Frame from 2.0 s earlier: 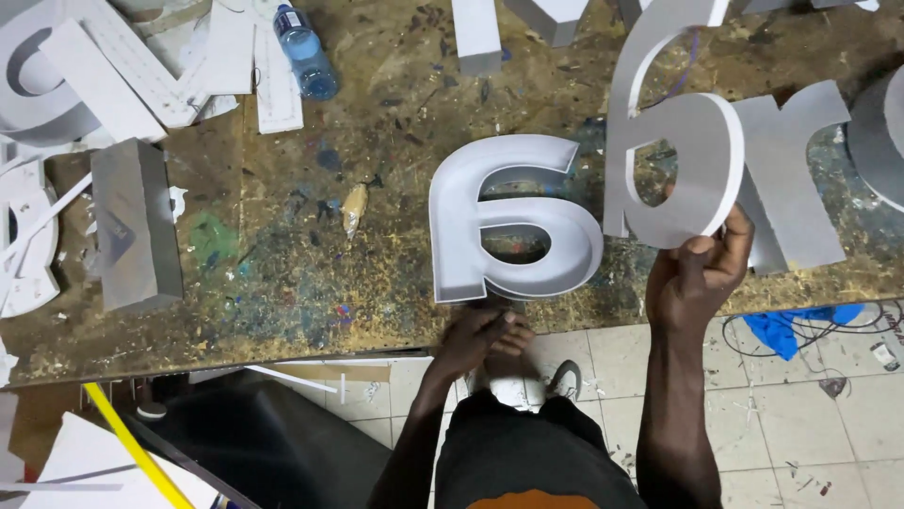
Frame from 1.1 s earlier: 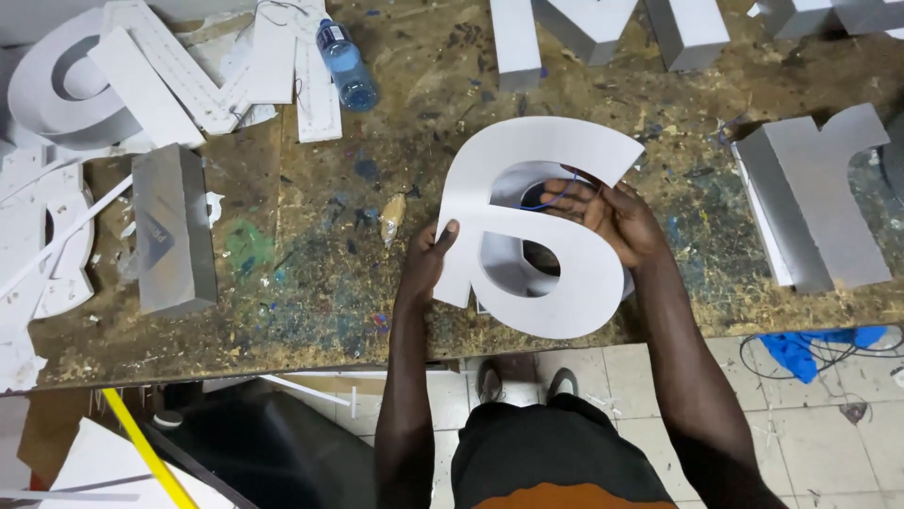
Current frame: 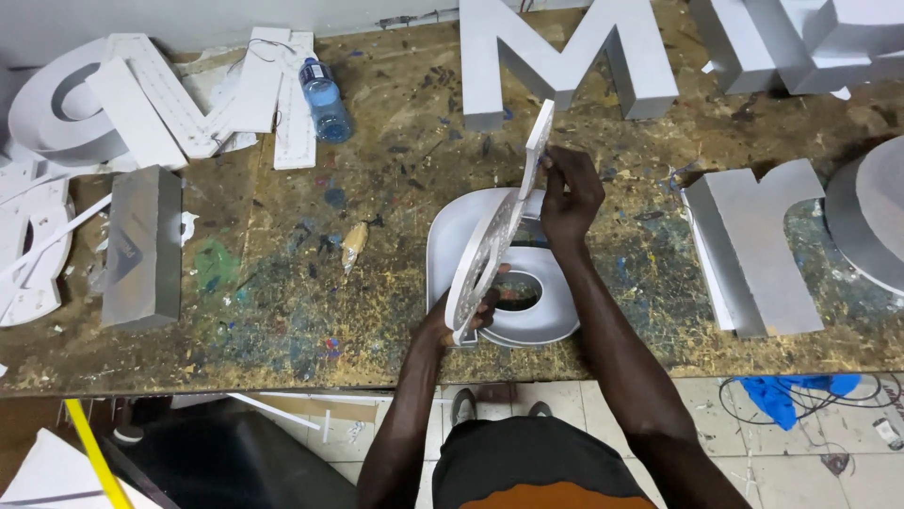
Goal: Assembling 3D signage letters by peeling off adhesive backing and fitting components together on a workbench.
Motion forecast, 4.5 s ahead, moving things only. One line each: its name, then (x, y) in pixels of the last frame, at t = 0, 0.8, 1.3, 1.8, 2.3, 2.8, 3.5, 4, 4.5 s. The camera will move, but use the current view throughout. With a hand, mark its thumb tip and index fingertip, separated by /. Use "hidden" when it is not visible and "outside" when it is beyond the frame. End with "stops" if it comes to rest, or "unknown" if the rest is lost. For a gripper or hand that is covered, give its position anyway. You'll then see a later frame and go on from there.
flat white letter 'a' backing panel: (497, 229) (531, 258) (518, 263) (518, 267) (522, 261) (508, 256) stops
left hand: (480, 277)/(507, 268) (455, 254)/(447, 233) (400, 199)/(447, 177) (501, 183)/(513, 172) (493, 195)/(505, 184) (484, 191)/(481, 193) (483, 201)/(480, 176) (491, 227)/(478, 190) (487, 232)/(481, 190)
right hand: (558, 156)/(547, 152) (560, 230)/(555, 188) (581, 181)/(543, 178) (575, 195)/(558, 193) (546, 201)/(549, 187) (520, 214)/(524, 173) (526, 211)/(533, 176) stops

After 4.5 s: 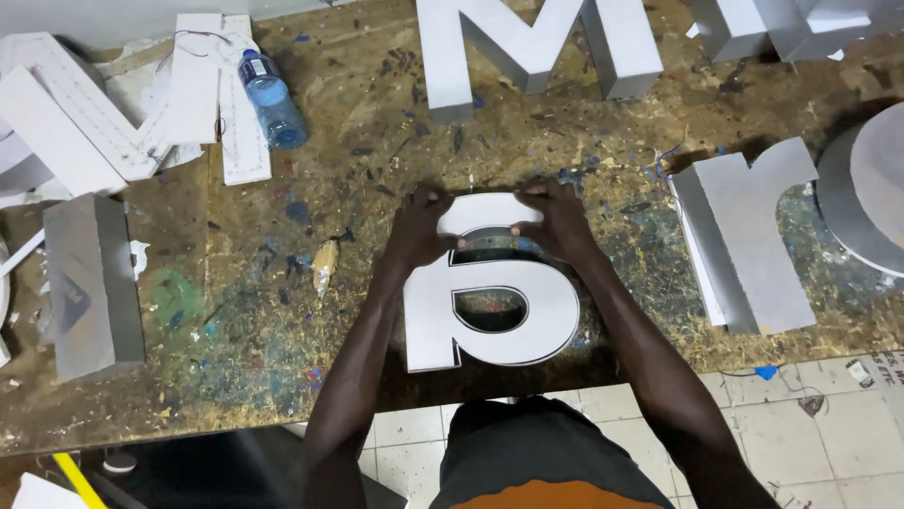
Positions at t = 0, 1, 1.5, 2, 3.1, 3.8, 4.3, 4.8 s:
left hand: (463, 247)/(453, 200) (470, 281)/(464, 241) (465, 275)/(461, 248) (485, 332)/(487, 322) (468, 354)/(448, 347) (467, 355)/(463, 348) (474, 356)/(480, 316) (477, 352)/(479, 319)
right hand: (508, 224)/(512, 189) (503, 287)/(504, 267) (518, 285)/(521, 246) (489, 315)/(490, 297) (483, 367)/(465, 323) (486, 369)/(465, 323) (489, 361)/(486, 326) (500, 356)/(492, 323)

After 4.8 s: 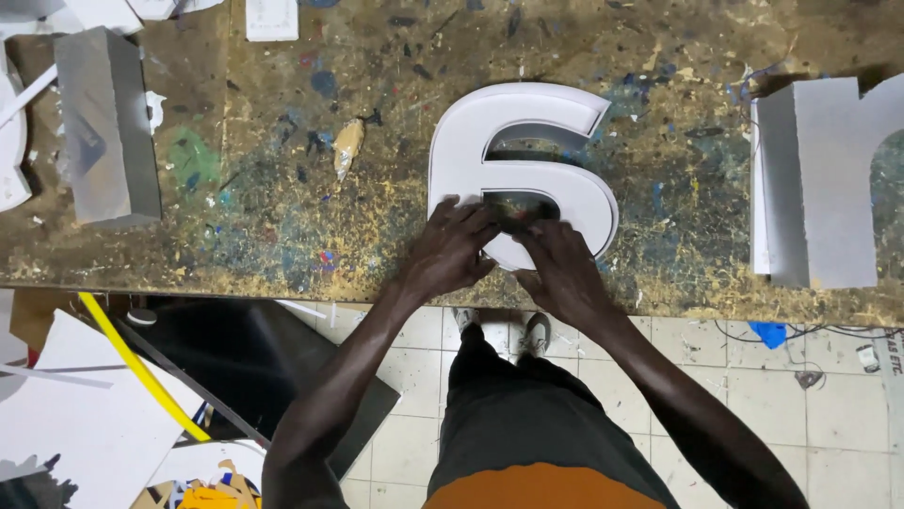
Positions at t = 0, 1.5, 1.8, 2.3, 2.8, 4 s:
left hand: (496, 264)/(503, 231) (495, 231)/(487, 230) (503, 230)/(493, 231) (502, 233)/(500, 231) (505, 228)/(505, 229) (497, 232)/(547, 212)
right hand: (519, 273)/(517, 236) (523, 241)/(543, 243) (521, 249)/(543, 250) (527, 250)/(542, 248) (531, 252)/(546, 248) (494, 269)/(508, 233)

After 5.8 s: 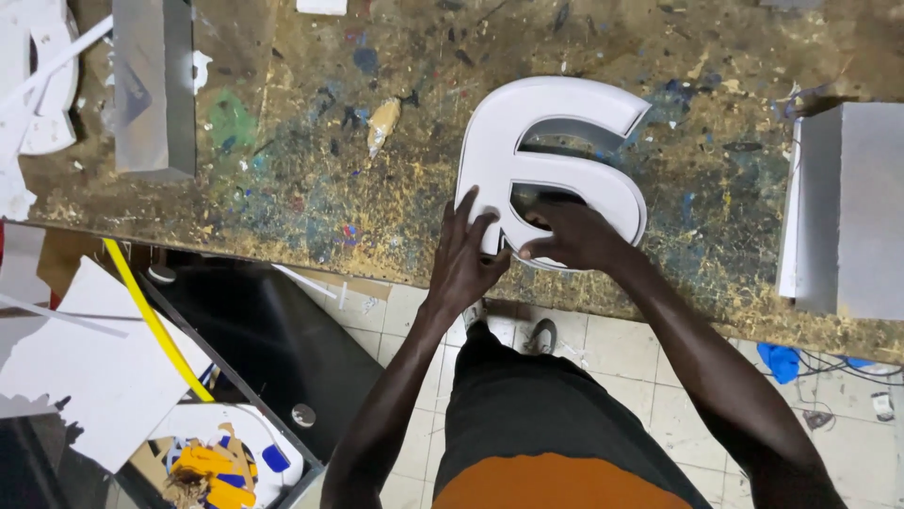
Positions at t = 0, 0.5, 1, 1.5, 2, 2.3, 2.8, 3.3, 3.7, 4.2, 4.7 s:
flat white letter 'a' backing panel: (548, 171) (549, 173) (547, 169) (547, 173) (548, 173) (548, 175) (555, 175) (578, 245) hidden hidden hidden
hollow 3D letter 'a' shell: (549, 177) (549, 177) (549, 177) (549, 177) (549, 177) (549, 177) (555, 181) (582, 266) (574, 188) (596, 125) outside
left hand: (508, 256)/(497, 220) (508, 251)/(510, 218) (506, 225)/(512, 162) (512, 233)/(514, 180) (512, 235)/(516, 187) (510, 233)/(520, 178) (532, 282)/(532, 215) (490, 285)/(445, 237) (543, 261)/(499, 202) (529, 164)/(519, 135) (594, 18)/outside
right hand: (518, 253)/(525, 217) (548, 250)/(543, 225) (553, 238)/(557, 171) (549, 249)/(547, 190) (543, 248)/(545, 177) (548, 253)/(545, 180) (615, 218)/(653, 187) (689, 249)/(675, 222) (728, 221)/(730, 179) (732, 183)/(681, 168) (709, 77)/(741, 60)

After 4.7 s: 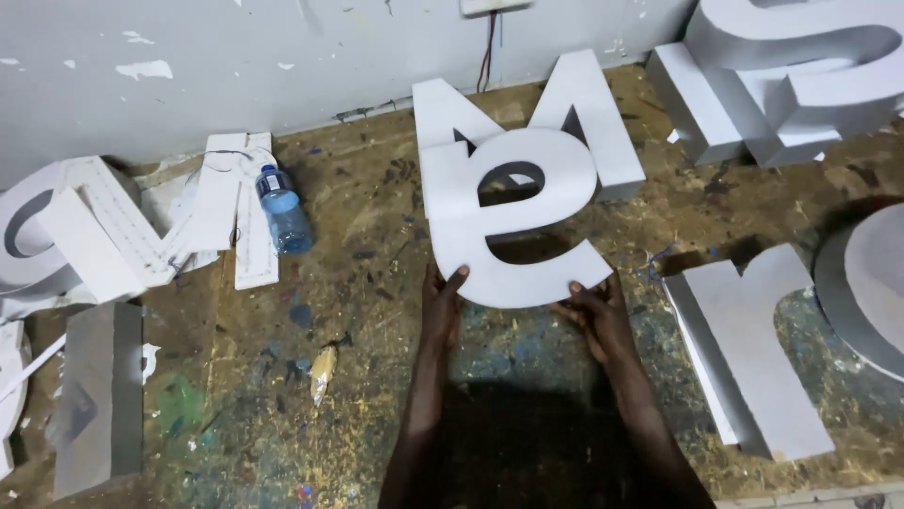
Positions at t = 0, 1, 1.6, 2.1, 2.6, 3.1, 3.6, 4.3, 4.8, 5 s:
hollow 3D letter 'a' shell: (514, 218) (506, 248) (495, 160) (497, 122) (489, 133) stops
grey 3D letter 'r' shell: (749, 349) (749, 349) (749, 349) (749, 349) (749, 349) (747, 328) (682, 301) (517, 389) (509, 377) (509, 371)
left hand: (467, 264)/(453, 245) (437, 315)/(428, 295) (444, 202)/(415, 192) (477, 197)/(427, 177) (537, 302)/(515, 269) (727, 403)/(706, 369) (708, 396)/(645, 344) (469, 413)/(469, 379) (571, 394)/(558, 355) (575, 395)/(558, 353)
right hand: (571, 282)/(592, 258) (573, 271)/(577, 242) (563, 203)/(565, 199) (559, 168)/(575, 154) (569, 309)/(562, 295) (759, 364)/(789, 343) (719, 364)/(730, 336) (545, 404)/(538, 391) (527, 301)/(534, 290) (513, 294)/(512, 279)

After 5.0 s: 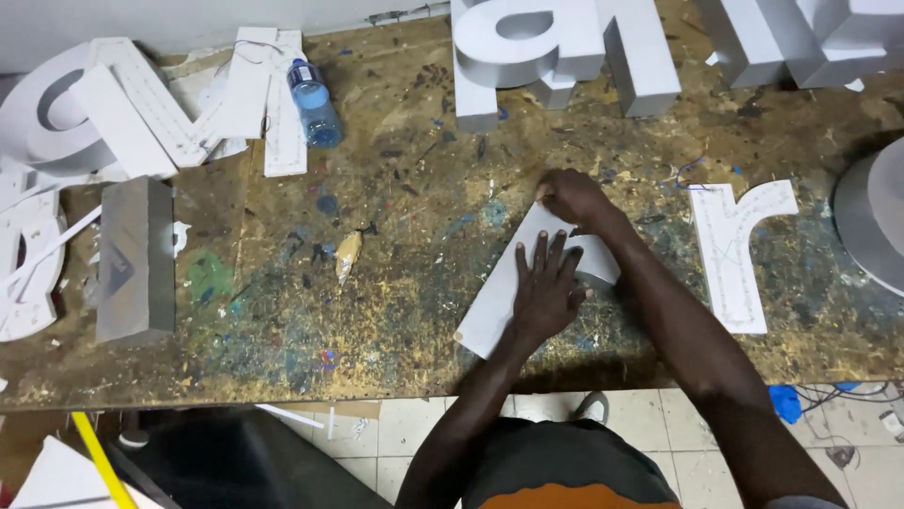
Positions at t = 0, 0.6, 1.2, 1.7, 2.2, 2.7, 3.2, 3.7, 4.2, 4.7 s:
left hand: (592, 289)/(579, 250) (586, 280)/(580, 245) (577, 263)/(568, 245) (545, 220)/(547, 220) (541, 218)/(549, 224) (537, 218)/(544, 221) (533, 229)/(538, 242) stops
right hand: (537, 200)/(537, 188) (532, 201)/(527, 192) (540, 220)/(542, 203) (566, 235)/(566, 228) (575, 248)/(586, 227) (576, 234)/(567, 213) (564, 228)/(559, 221) (563, 234)/(564, 227) (569, 215)/(578, 228) (569, 232)/(564, 218)

